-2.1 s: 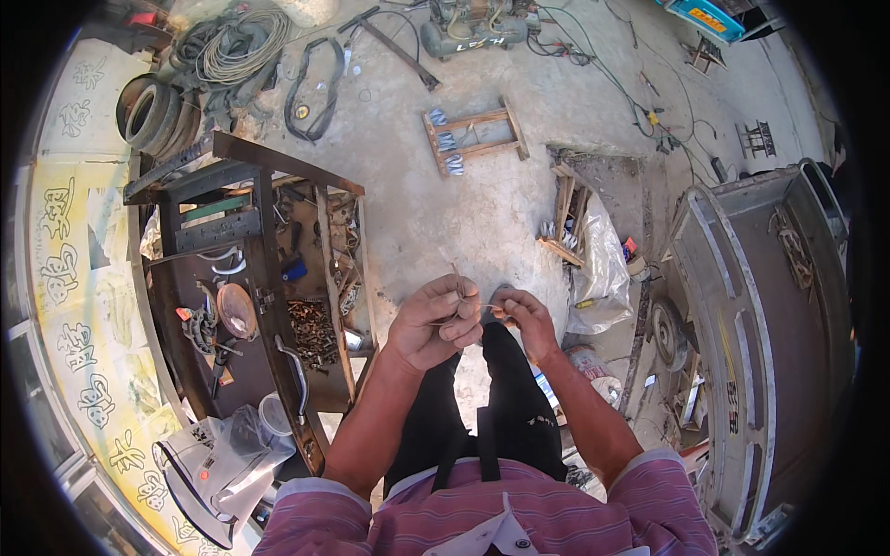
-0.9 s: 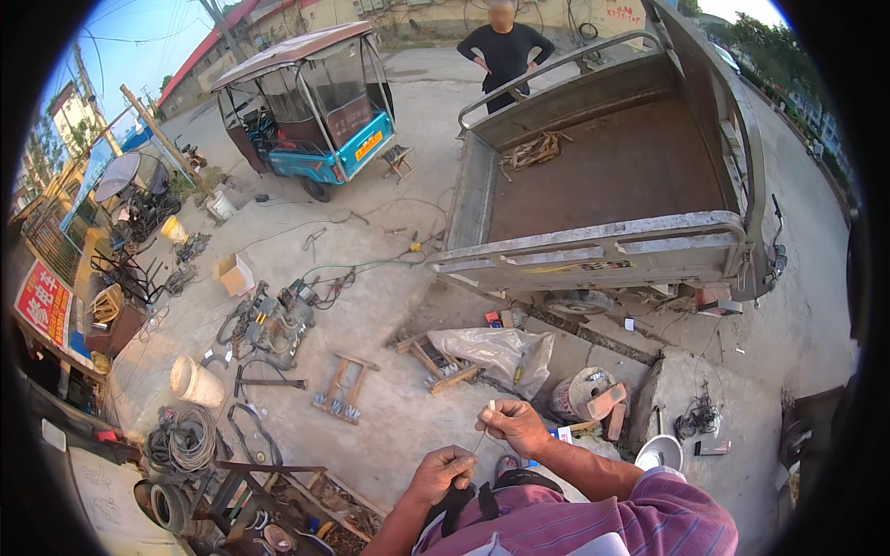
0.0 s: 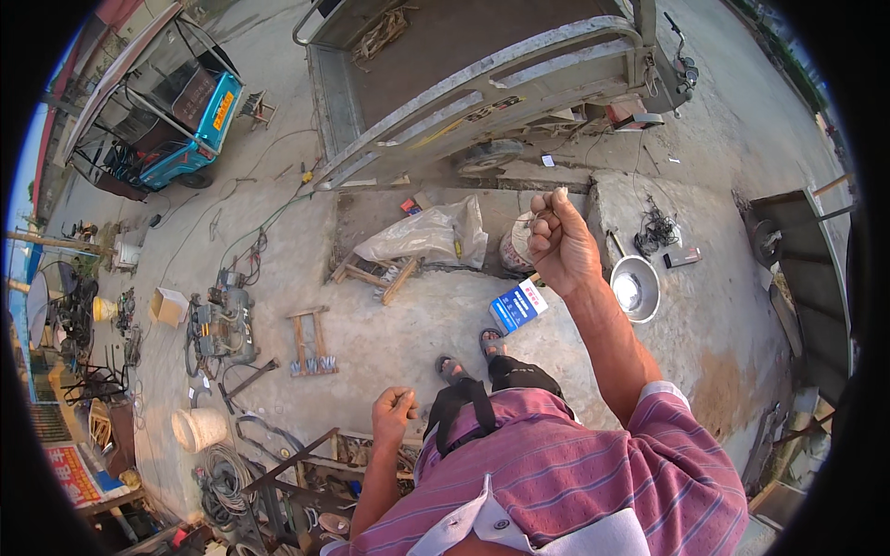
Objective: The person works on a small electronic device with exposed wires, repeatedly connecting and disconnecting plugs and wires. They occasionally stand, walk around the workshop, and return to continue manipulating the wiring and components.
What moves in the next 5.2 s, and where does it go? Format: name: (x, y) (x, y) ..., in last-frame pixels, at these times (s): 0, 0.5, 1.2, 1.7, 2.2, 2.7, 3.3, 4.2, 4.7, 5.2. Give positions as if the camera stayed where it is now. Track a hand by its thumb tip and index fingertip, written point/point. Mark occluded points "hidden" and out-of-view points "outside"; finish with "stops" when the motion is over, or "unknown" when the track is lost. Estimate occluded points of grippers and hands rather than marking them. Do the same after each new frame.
short wire with white plug: (562, 193) (571, 263) (647, 358) (645, 425) (709, 364) (705, 325) (709, 258) (700, 176) (698, 153) (681, 133)
left hand: (409, 393)/(411, 395) (412, 393)/(412, 394) (480, 403)/(478, 405) (483, 378)/(480, 382) (580, 352)/(577, 356) (571, 324)/(568, 326) (575, 314)/(573, 319) (657, 158)/(653, 161) (646, 134)/(643, 137) (640, 122)/(637, 126)
right hand: (564, 192)/(549, 199) (566, 269)/(560, 275) (658, 360)/(648, 353) (647, 423)/(646, 419) (711, 361)/(707, 360) (706, 322)/(701, 324) (708, 254)/(705, 259) (700, 174)/(698, 179) (698, 150)/(697, 153) (681, 132)/(680, 135)

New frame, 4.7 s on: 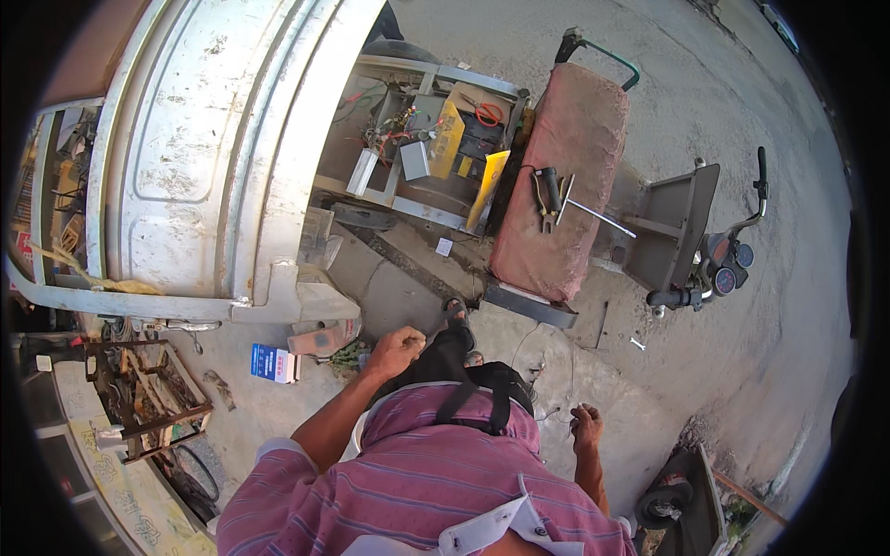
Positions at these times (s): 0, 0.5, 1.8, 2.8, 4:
short wire with white plug: (580, 409) (583, 364) (591, 306) (595, 299) (441, 138)
left hand: (421, 344)/(421, 342) (427, 322)/(426, 322) (448, 239)/(445, 233) (453, 198)/(451, 195) (382, 125)/(384, 125)
right hand: (582, 407)/(580, 406) (581, 364)/(581, 362) (593, 308)/(592, 305) (595, 299)/(594, 297) (444, 140)/(444, 138)

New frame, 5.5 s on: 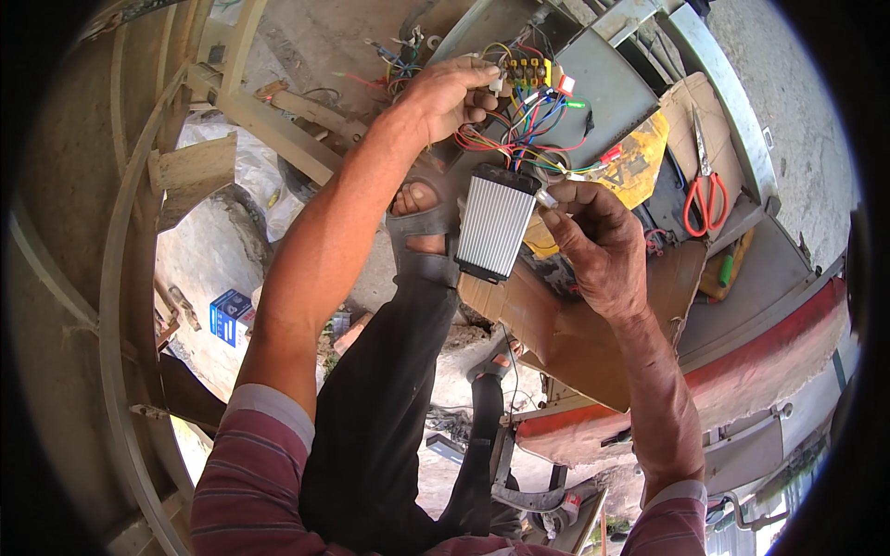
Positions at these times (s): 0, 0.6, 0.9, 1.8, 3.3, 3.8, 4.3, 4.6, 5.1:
short wire with white plug: (547, 199) (565, 222) (565, 230) (524, 65) (528, 65) (527, 65) (529, 64) (527, 65) (534, 71)
white wiring harness connector: (496, 83) (503, 87) (494, 86) (513, 60) (522, 60) stops
left hand: (495, 71)/(497, 71) (504, 89)/(509, 95) (483, 76)/(492, 84) (506, 46)/(514, 55) (523, 46)/(526, 59) (525, 47)/(527, 59) (526, 51)/(525, 66) (524, 50)/(526, 67) (516, 50)/(518, 68)
right hand: (549, 213)/(550, 201) (565, 236)/(566, 222) (566, 244)/(568, 229) (542, 68)/(538, 58) (542, 77)/(543, 71) (537, 76)/(538, 69) (537, 75)/(548, 69) (535, 77)/(541, 70) (558, 95)/(559, 84)

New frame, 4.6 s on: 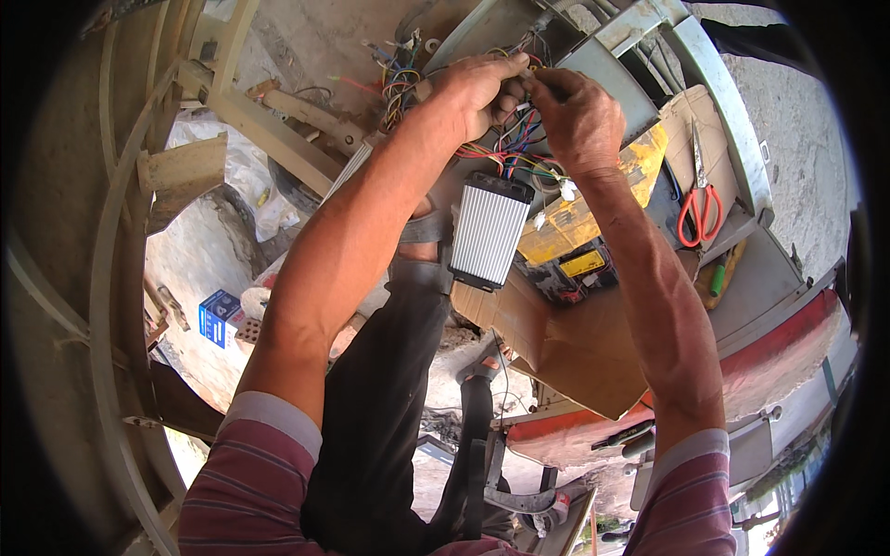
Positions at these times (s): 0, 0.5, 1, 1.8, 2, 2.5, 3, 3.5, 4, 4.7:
short wire with white plug: (527, 72) (534, 79) (537, 75) (496, 64) (485, 64) (482, 73) (475, 70) stops
white wiring harness connector: (523, 69) (522, 73) (524, 72) (497, 69) (491, 69) (486, 76) (482, 77) stops
left hand: (524, 56)/(526, 74) (516, 57)/(518, 75) (523, 68)/(519, 61) (487, 64)/(492, 61) (473, 67)/(481, 65) (467, 71)/(472, 68) (458, 75)/(468, 70) (452, 75)/(463, 70) (443, 76)/(454, 69) (444, 77)/(455, 70)
right hand: (535, 85)/(541, 78) (558, 105)/(559, 93) (578, 96)/(569, 90) (604, 160)/(598, 148) (569, 230)/(568, 223) (570, 205)/(558, 209) (576, 192)/(561, 188) (589, 200)/(575, 195) stops

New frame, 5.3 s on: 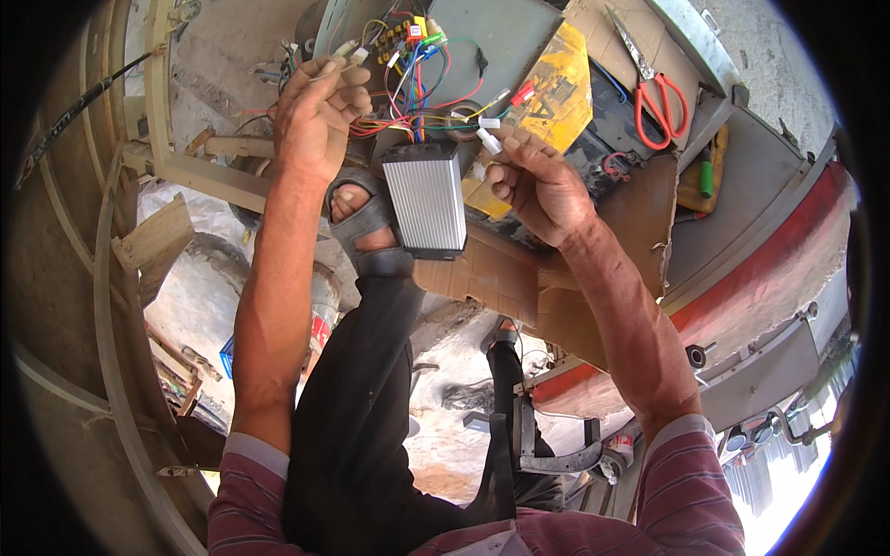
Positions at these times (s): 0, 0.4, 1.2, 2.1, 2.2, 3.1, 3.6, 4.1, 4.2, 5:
short wire with white plug: (346, 50) (346, 51) (346, 51) (346, 49) (347, 49) (345, 50) (396, 49) (387, 27) (398, 23) (394, 30)
white wiring harness connector: (359, 56) (358, 58) (357, 58) (360, 57) (361, 57) (359, 47) (395, 53) (384, 31) (395, 28) (391, 34)
red wire connector: (523, 95) (523, 95) (525, 95) (478, 107) (476, 107) (501, 72) stops
white controller plug: (489, 142) (480, 151) (465, 69) stops
left hand: (325, 72)/(336, 60) (329, 73)/(338, 63) (324, 75)/(335, 65) (331, 71)/(340, 61) (331, 72)/(340, 62) (337, 70)/(348, 59) (399, 69)/(399, 58) (376, 35)/(379, 22) (388, 30)/(391, 17) (391, 30)/(404, 26)
right hand: (515, 142)/(490, 130) (500, 151)/(484, 144) (512, 102)/(511, 121) (473, 130)/(467, 135) (472, 131)/(464, 136) (527, 83)/(541, 75) (391, 31)/(401, 24) (434, 27)/(405, 22) (431, 22)/(410, 19) (402, 32)/(401, 16)

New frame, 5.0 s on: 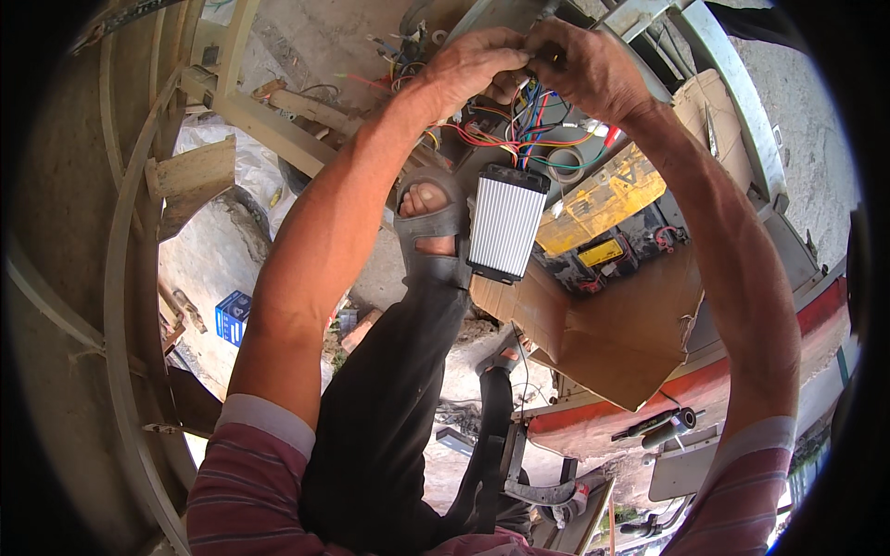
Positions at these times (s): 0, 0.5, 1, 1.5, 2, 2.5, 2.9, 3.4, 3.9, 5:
short wire with white plug: (528, 57) (527, 54) (627, 66) (652, 194) (627, 206) (601, 222) (599, 227) (599, 225) (596, 235) (593, 232)
white wiring harness connector: (524, 60) (523, 58) (504, 73) hidden hidden hidden hidden hidden hidden hidden
red wire connector: (612, 135) (612, 135) (612, 135) (604, 127) (590, 183) (591, 218) (588, 228) (587, 227) (590, 237) (579, 230)
left hand: (527, 56)/(533, 55) (523, 59)/(530, 64) (507, 61)/(511, 51) (605, 146)/(594, 120) (576, 188)/(576, 173) (569, 215)/(572, 207) (571, 230)/(579, 211) (571, 229)/(587, 216) (573, 237)/(591, 231) (564, 230)/(574, 220)
right hand: (538, 63)/(540, 47) (540, 70)/(540, 53) (629, 78)/(631, 66) (658, 203)/(653, 193) (634, 220)/(630, 203) (607, 234)/(604, 221) (599, 236)/(597, 227) (604, 234)/(599, 224) (598, 244)/(594, 232) (612, 240)/(595, 233)

